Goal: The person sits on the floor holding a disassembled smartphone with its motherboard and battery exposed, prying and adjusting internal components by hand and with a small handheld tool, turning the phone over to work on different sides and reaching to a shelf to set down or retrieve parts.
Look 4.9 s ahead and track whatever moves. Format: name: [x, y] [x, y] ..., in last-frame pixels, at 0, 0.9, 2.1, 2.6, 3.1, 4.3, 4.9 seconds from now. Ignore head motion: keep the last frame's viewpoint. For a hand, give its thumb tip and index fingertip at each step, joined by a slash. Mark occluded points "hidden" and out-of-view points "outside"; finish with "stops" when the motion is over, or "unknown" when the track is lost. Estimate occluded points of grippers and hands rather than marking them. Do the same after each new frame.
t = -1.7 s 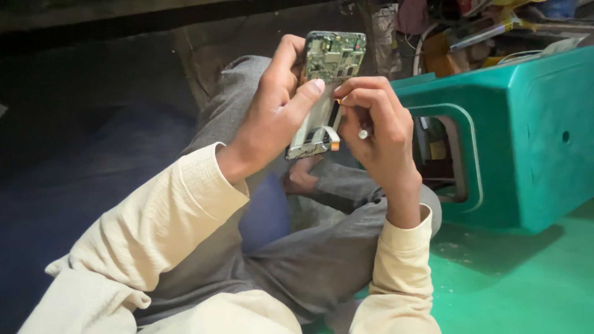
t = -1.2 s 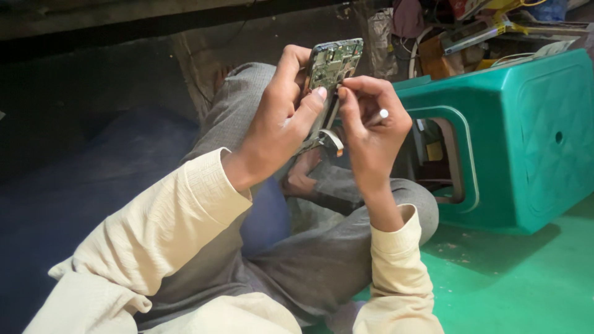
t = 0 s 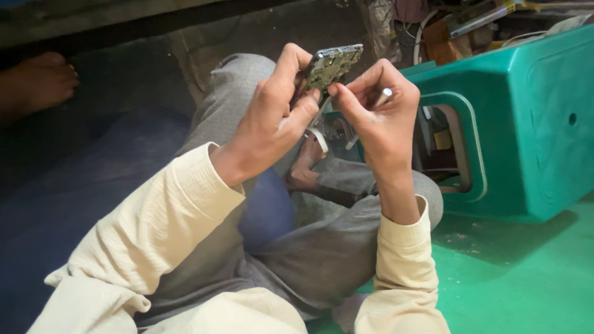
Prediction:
disassembled smartphone: [323, 89] [361, 115] [407, 106] [349, 131] [360, 118] [348, 118] [344, 117]
small silver screwdriver: [375, 109] [406, 125] [436, 132] [378, 156] [389, 143] [383, 141] [379, 142]
left hand: [319, 93]/[312, 75] [363, 111]/[359, 93] [388, 132]/[392, 80] [345, 138]/[342, 126] [352, 121]/[347, 123] [336, 117]/[343, 115] [336, 115]/[336, 113]
right hand: [333, 86]/[353, 94] [370, 115]/[391, 108] [411, 113]/[422, 103] [357, 140]/[375, 129] [368, 123]/[388, 115] [357, 123]/[378, 113] [353, 122]/[375, 114]

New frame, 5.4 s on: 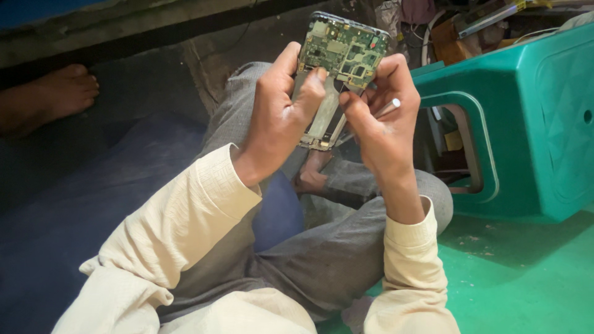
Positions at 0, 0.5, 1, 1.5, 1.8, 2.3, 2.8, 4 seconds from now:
disassembled smartphone: [334, 82] [336, 82] [342, 86] [339, 87] [332, 87] [330, 86] [326, 85] [322, 91]
left hand: [322, 73]/[324, 73] [323, 72]/[324, 73] [334, 80]/[333, 76] [332, 81]/[333, 76] [324, 75]/[332, 70] [322, 74]/[333, 66] [313, 76]/[328, 67] [312, 81]/[318, 73]
right hand: [344, 92]/[366, 84] [346, 91]/[372, 78] [351, 93]/[380, 82] [350, 94]/[373, 85] [343, 97]/[364, 85] [341, 96]/[361, 87] [341, 95]/[359, 85] [334, 99]/[354, 89]

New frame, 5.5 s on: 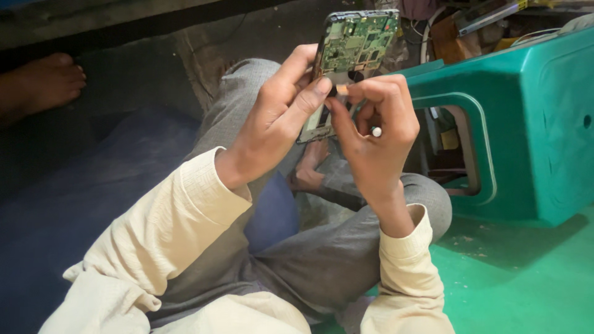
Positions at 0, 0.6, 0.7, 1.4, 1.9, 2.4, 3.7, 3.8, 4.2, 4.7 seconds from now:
disassembled smartphone: [343, 74] [351, 85] [352, 84] [355, 101] [354, 99] [359, 97] [332, 116] [333, 117] [334, 121] [328, 120]
small silver screwdriver: [376, 133] [374, 145] [370, 152] [372, 161] [375, 158] [371, 161] [377, 152] [378, 152] [375, 148] [371, 135]
left hand: [325, 89]/[336, 69] [335, 102]/[339, 82] [333, 101]/[338, 81] [332, 121]/[349, 84] [334, 121]/[350, 82] [339, 123]/[345, 95] [321, 124]/[335, 100] [324, 122]/[334, 99] [328, 121]/[333, 109] [326, 118]/[327, 111]
right hand: [333, 99]/[354, 94] [333, 107]/[355, 111] [335, 110]/[352, 107] [349, 114]/[358, 111] [351, 112]/[359, 109] [355, 111]/[360, 109] [357, 119]/[374, 104] [356, 119]/[370, 105] [346, 120]/[364, 109] [338, 111]/[352, 111]

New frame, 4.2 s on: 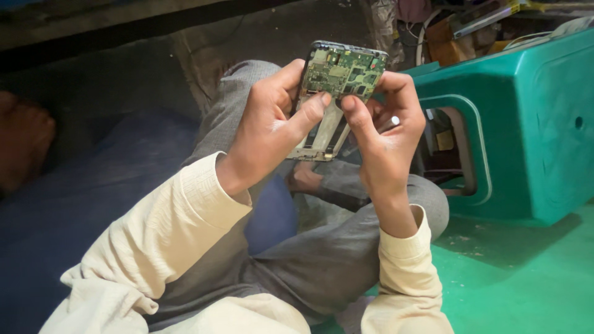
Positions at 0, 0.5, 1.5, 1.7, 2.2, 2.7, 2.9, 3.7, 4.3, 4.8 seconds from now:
disassembled smartphone: [335, 99] [328, 100] [333, 107] [337, 107] [327, 105] [308, 108] [308, 96] [563, 97] outside outside
small silver screwdriver: [382, 129] [376, 115] [357, 141] [356, 143] [360, 125] [355, 105] [352, 95] outside outside outside
left hand: [329, 99]/[333, 86] [325, 95]/[326, 88] [327, 109]/[325, 99] [328, 110]/[327, 98] [325, 101]/[322, 94] [310, 91]/[317, 73] [320, 83]/[326, 61] [593, 88]/outside outside outside
right hand: [348, 98]/[368, 86] [339, 89]/[354, 90] [347, 101]/[348, 85] [351, 105]/[351, 89] [340, 95]/[343, 84] [319, 86]/[328, 84] [319, 75]/[326, 69] [591, 96]/outside outside outside

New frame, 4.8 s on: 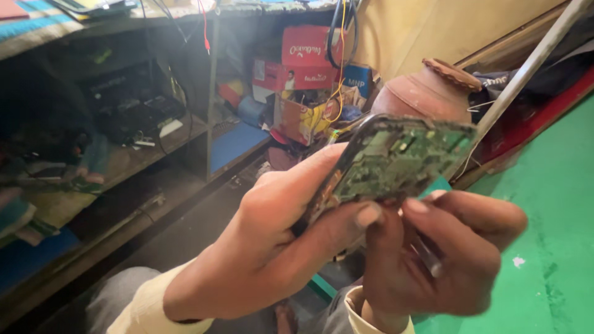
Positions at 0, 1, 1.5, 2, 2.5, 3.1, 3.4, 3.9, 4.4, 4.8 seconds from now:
disassembled smartphone: [385, 181] [295, 289] [284, 306] [386, 281] [356, 268] [385, 265] [387, 257] [404, 262] [381, 266] [408, 276]
small silver screwdriver: [424, 254] [367, 318] [364, 312] outside outside outside [421, 331] [434, 316] [419, 329] [409, 292]
left hand: [372, 219]/[382, 171] [286, 309]/[298, 253] outside/[259, 271] [363, 329]/[364, 245] [323, 311]/[332, 233] [329, 317]/[337, 247] [313, 305]/[326, 243] [358, 321]/[337, 252] [336, 320]/[339, 254] [338, 321]/[366, 262]
right hand: [384, 189]/[419, 206] [314, 291]/[331, 291] [316, 316]/[319, 311] [395, 296]/[415, 297] [393, 313]/[418, 307] [383, 267]/[405, 283] [371, 273]/[409, 281] [384, 263]/[416, 269] [386, 269]/[412, 271] [409, 276]/[420, 281]

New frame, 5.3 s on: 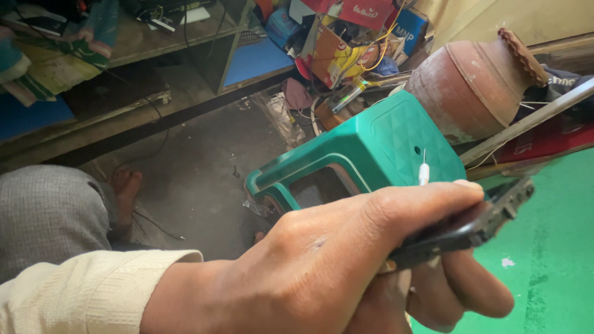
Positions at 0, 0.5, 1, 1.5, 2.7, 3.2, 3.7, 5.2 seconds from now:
disassembled smartphone: [455, 232] [438, 199] [388, 164] [392, 166] [423, 143] [427, 145] [404, 139] [422, 139]
small silver screwdriver: [425, 223] [420, 222] [414, 222] [408, 222] [413, 220] [412, 228] [399, 221] [413, 227]
left hand: [414, 247]/[455, 201] [390, 255]/[433, 178] [387, 199]/[397, 128] [380, 174]/[359, 61] [386, 185]/[381, 164] [383, 176]/[385, 159] [378, 165]/[376, 148] [374, 173]/[397, 151]
right hand: [423, 230]/[437, 230] [415, 225]/[433, 214] [398, 200]/[412, 185] [387, 185]/[388, 161] [391, 210]/[404, 178] [382, 203]/[405, 181] [366, 188]/[390, 176] [387, 198]/[403, 181]

